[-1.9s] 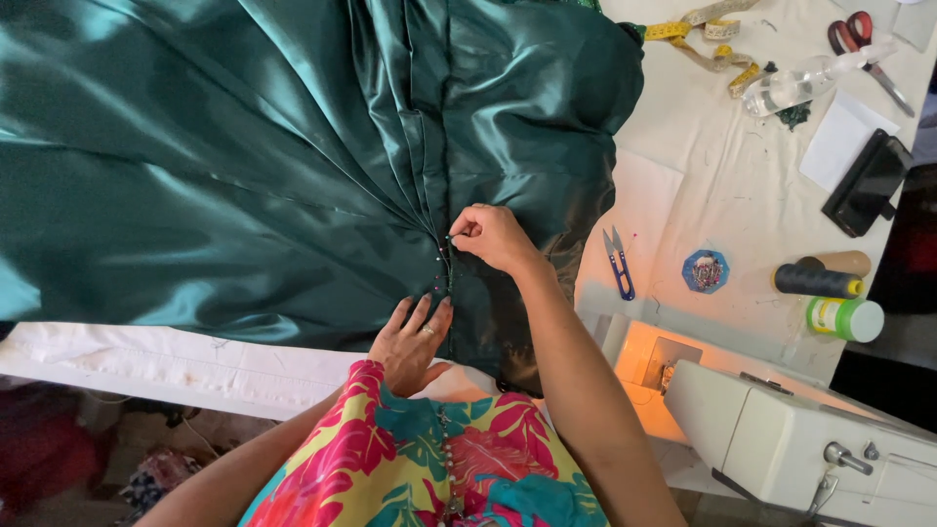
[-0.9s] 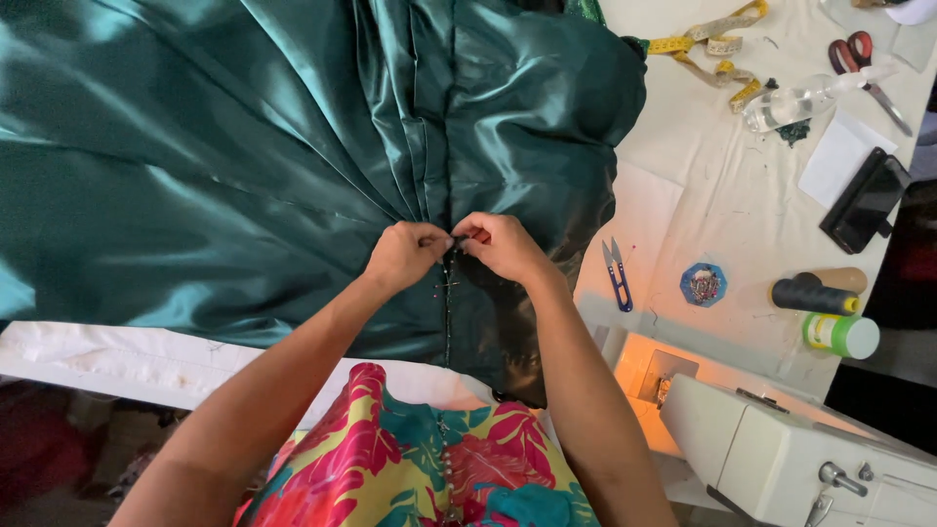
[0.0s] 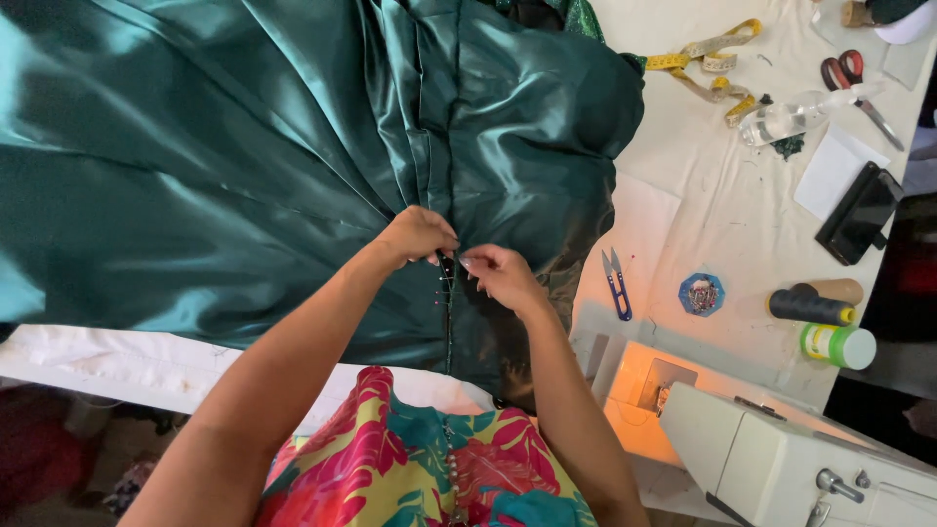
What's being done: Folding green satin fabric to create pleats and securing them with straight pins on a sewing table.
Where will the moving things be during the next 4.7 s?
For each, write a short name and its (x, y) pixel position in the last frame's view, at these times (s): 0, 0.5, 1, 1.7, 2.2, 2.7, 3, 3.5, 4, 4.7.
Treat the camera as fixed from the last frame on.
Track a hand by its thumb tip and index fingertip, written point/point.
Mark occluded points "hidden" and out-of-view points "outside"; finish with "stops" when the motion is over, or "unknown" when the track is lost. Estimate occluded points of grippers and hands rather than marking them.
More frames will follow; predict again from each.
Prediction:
dark green satin dress: (331, 190) (329, 190) (329, 189) (329, 186) (330, 185) (334, 184) (336, 183) (338, 181) (346, 170) (349, 167)
right hand: (468, 267)/(465, 257) (463, 272)/(462, 265) (462, 272)/(463, 265) (461, 270)/(462, 263) (462, 268)/(461, 261) (459, 266)/(466, 266) (476, 262)/(474, 262) (465, 294)/(452, 288) (466, 296)/(454, 287) (470, 397)/(457, 378)

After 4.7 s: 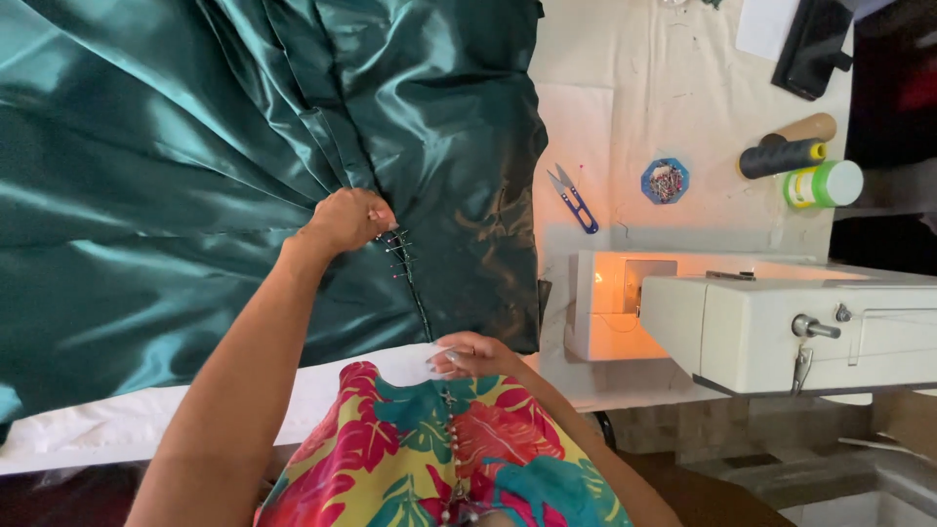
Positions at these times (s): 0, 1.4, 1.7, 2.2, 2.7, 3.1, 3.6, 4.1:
dark green satin dress: (252, 173) (252, 184) (244, 189) (257, 189) (259, 187) (244, 193) (242, 192) (231, 188)
large black-handled scissors: (501, 348) (501, 348) (501, 348) (501, 348) (523, 355) (533, 366) (584, 399) (591, 141)
right hand: (454, 357)/(439, 342) (467, 385)/(469, 399) (460, 383)/(467, 401) (507, 363)/(527, 366) (497, 393)/(538, 392) (508, 412)/(545, 387) (596, 439)/(593, 442) (550, 177)/(570, 178)

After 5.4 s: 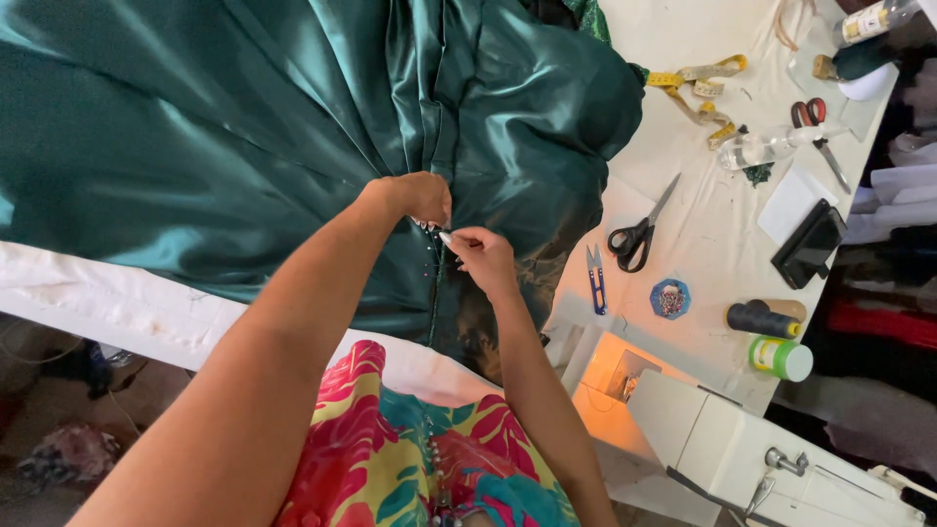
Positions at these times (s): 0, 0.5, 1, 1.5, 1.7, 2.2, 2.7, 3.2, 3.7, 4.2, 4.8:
dark green satin dress: (329, 149) (328, 149) (333, 148) (333, 147) (332, 143) (331, 138) (329, 137) (336, 125) (354, 113) (379, 105) (385, 103)
left hand: (444, 227)/(438, 228) (428, 189)/(435, 189) (413, 259)/(436, 236) (412, 268)/(433, 242) (411, 270)/(432, 242) (408, 275)/(431, 242) (408, 275)/(432, 242) (445, 128)/(441, 119) outside outside (491, 4)/outside

